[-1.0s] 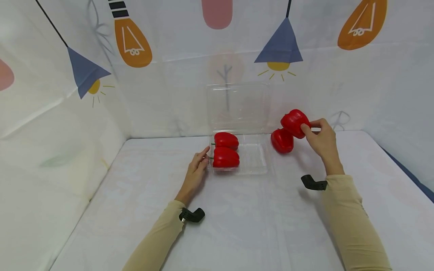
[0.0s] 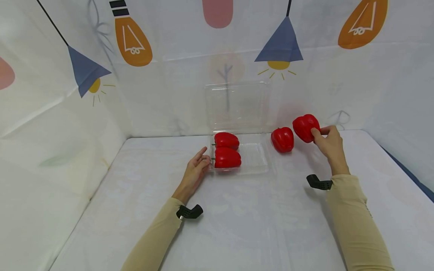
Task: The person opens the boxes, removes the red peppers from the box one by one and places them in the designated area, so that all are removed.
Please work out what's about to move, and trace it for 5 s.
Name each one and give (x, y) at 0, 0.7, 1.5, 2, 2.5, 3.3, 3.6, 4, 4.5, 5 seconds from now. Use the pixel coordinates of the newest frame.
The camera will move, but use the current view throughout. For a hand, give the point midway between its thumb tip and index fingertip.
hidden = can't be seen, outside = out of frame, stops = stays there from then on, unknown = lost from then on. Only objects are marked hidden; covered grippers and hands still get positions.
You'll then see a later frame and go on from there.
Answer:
red bell pepper: (307, 128) (304, 135) stops
right hand: (321, 129) (318, 136) (319, 136) (320, 135) (322, 131) (308, 125) (299, 128) (284, 134) (266, 145) (253, 152)

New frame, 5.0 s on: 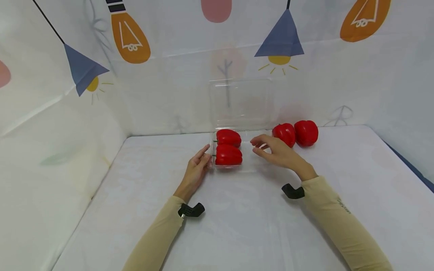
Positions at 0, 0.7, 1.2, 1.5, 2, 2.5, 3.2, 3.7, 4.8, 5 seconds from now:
red bell pepper: (229, 155) (229, 155) (229, 155) (229, 154) (229, 154) (230, 152) (231, 151) (234, 148) (256, 135) (259, 136)
right hand: (254, 150) (240, 154) (232, 154) (227, 154) (227, 154) (229, 151) (231, 150) (234, 145) (258, 131) (261, 130)

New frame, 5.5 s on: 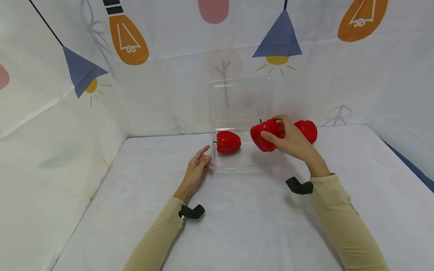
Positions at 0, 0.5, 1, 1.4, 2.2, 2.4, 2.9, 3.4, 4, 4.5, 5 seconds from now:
red bell pepper: (266, 135) (271, 138) (276, 140) (278, 141) (285, 143) (287, 145) (290, 149) (292, 154) stops
right hand: (270, 127) (277, 130) (281, 131) (283, 131) (292, 134) (295, 136) (299, 139) (301, 145) stops

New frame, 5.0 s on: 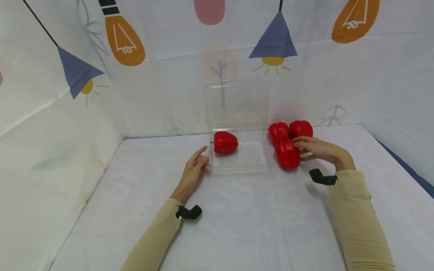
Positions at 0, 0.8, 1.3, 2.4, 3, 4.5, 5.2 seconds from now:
right hand: (297, 146) (296, 145) (299, 139) (287, 131) (269, 136) (241, 143) (228, 143)

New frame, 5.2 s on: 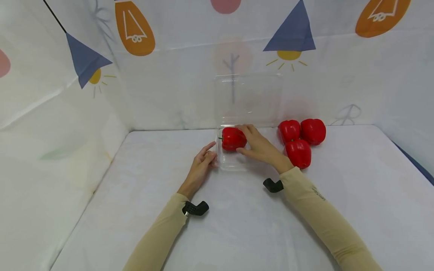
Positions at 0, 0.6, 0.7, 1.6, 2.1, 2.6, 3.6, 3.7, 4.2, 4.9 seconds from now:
red bell pepper: (234, 139) (233, 139) (234, 139) (234, 139) (234, 140) (237, 141) (245, 141) (247, 141) (262, 139) (282, 134)
right hand: (238, 140) (229, 141) (228, 140) (228, 139) (230, 140) (233, 141) (242, 141) (245, 141) (260, 139) (284, 131)

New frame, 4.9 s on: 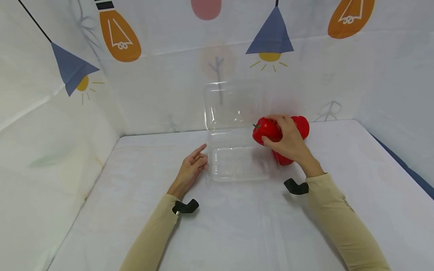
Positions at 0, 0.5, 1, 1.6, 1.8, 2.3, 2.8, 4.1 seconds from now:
red bell pepper: (267, 132) (294, 129) (313, 137) (309, 148) stops
clear plastic clamshell box: (237, 139) (236, 141) (237, 143) (237, 145) (236, 147) (237, 151) (238, 154) (242, 163)
left hand: (206, 152) (205, 156) (204, 159) (204, 161) (204, 162) (203, 167) (204, 169) (205, 173)
right hand: (268, 129) (297, 121) (316, 127) (316, 139) stops

